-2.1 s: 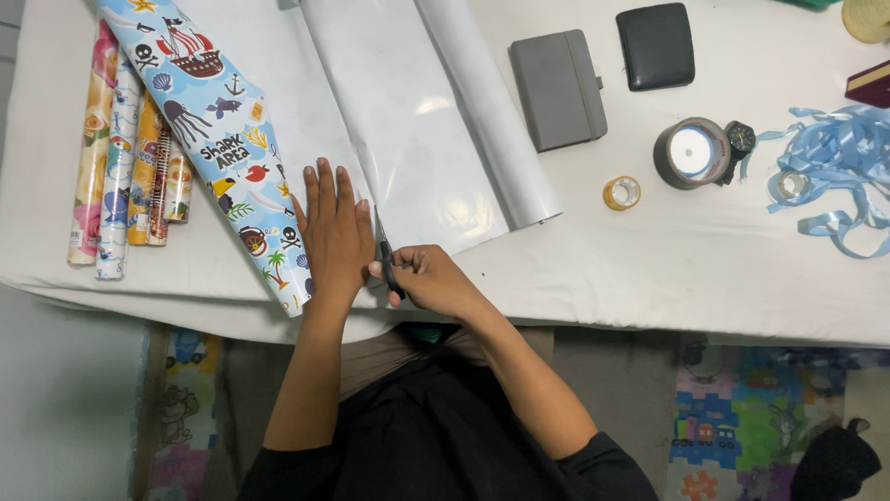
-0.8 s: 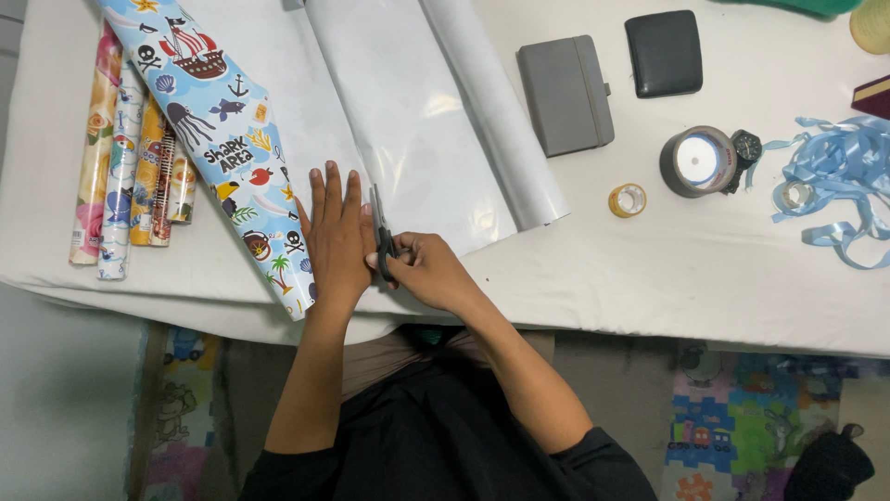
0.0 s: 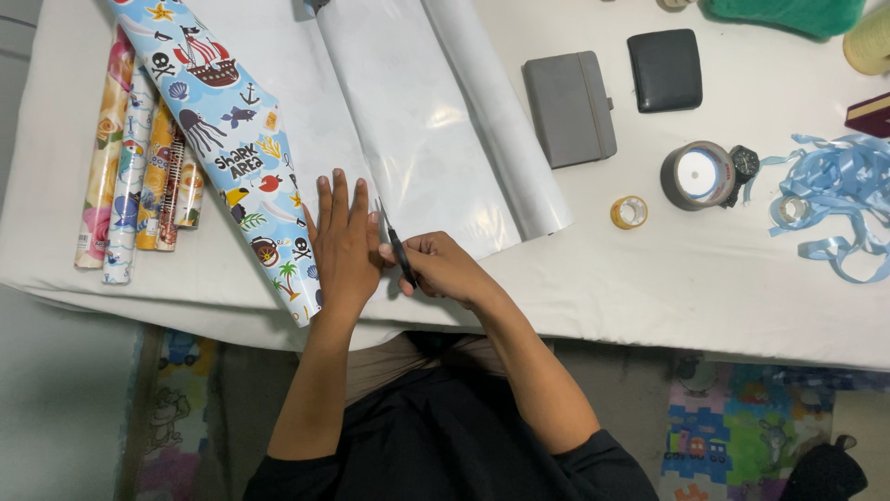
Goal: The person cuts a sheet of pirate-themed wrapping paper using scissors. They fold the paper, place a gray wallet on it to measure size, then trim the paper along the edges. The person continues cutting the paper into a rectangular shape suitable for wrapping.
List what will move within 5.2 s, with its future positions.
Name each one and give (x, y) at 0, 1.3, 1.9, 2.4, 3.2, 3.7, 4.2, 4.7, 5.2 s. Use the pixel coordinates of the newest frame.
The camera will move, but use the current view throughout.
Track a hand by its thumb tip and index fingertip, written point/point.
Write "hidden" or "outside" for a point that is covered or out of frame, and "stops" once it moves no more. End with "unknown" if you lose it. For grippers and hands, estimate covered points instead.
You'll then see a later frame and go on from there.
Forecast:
black-handled scissors: (394, 241) (381, 230) (380, 227) (378, 223) (379, 221) (384, 233) (378, 223) stops
left hand: (371, 218)/(361, 183) (373, 219)/(366, 181) (374, 218)/(366, 183) (372, 217)/(365, 180) (375, 218)/(366, 179) (377, 238)/(368, 198) (373, 232)/(362, 194) (369, 241)/(362, 194) (372, 243)/(363, 195)
right hand: (383, 249)/(392, 274) (367, 247)/(384, 266) (368, 243)/(386, 262) (366, 240)/(384, 256) (369, 240)/(383, 255) (373, 247)/(390, 269) (367, 238)/(380, 261) stops

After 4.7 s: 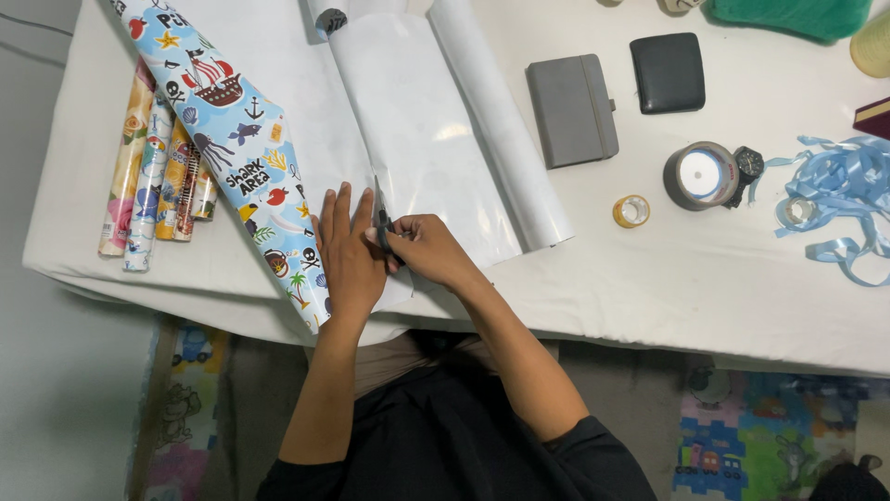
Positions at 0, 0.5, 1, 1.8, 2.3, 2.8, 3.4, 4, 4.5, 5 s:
black-handled scissors: (382, 221) (379, 219) (377, 216) (375, 203) (373, 200) (380, 219) (382, 226) (380, 228) (378, 223) (376, 220)
pirate-themed wrapping paper sheet: (356, 142) (353, 142) (350, 143) (351, 143) (351, 145) (356, 156) (357, 155) (354, 165) stops
left hand: (374, 239)/(367, 193) (377, 242)/(369, 195) (380, 244)/(367, 197) (378, 237)/(370, 196) (372, 236)/(366, 202) (367, 255)/(361, 209) (348, 205)/(348, 154) (362, 187)/(346, 155) (364, 187)/(354, 155) (365, 185)/(353, 155)
right hand: (369, 233)/(385, 255) (367, 234)/(383, 253) (364, 231)/(381, 249) (362, 219)/(375, 233) (366, 215)/(374, 230) (366, 234)/(384, 252) (368, 234)/(384, 256) (366, 241)/(384, 260) (361, 236)/(381, 256) (362, 235)/(380, 252)

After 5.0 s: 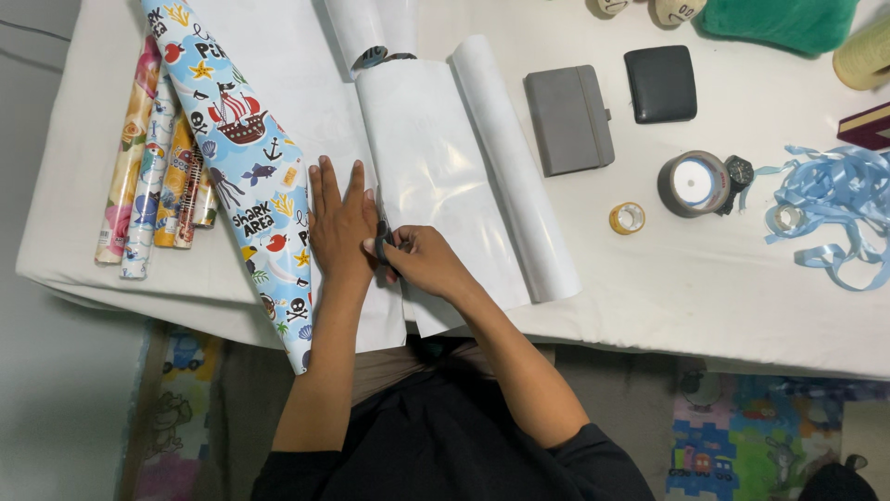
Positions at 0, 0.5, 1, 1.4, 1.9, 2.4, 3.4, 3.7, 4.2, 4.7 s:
black-handled scissors: (381, 230) (382, 225) (382, 220) (381, 218) (380, 213) (379, 209) (376, 199) (376, 194) (376, 189) (374, 185)
left hand: (369, 193)/(358, 163) (369, 193)/(360, 164) (370, 195)/(361, 164) (370, 193)/(360, 164) (368, 195)/(360, 165) (368, 193)/(362, 165) (373, 197)/(362, 165) (377, 216)/(362, 165) stops
right hand: (367, 244)/(383, 262) (369, 239)/(385, 258) (367, 233)/(385, 253) (367, 234)/(384, 251) (367, 230)/(382, 248) (366, 227)/(384, 241) (362, 216)/(381, 232) (363, 211)/(382, 227) stops

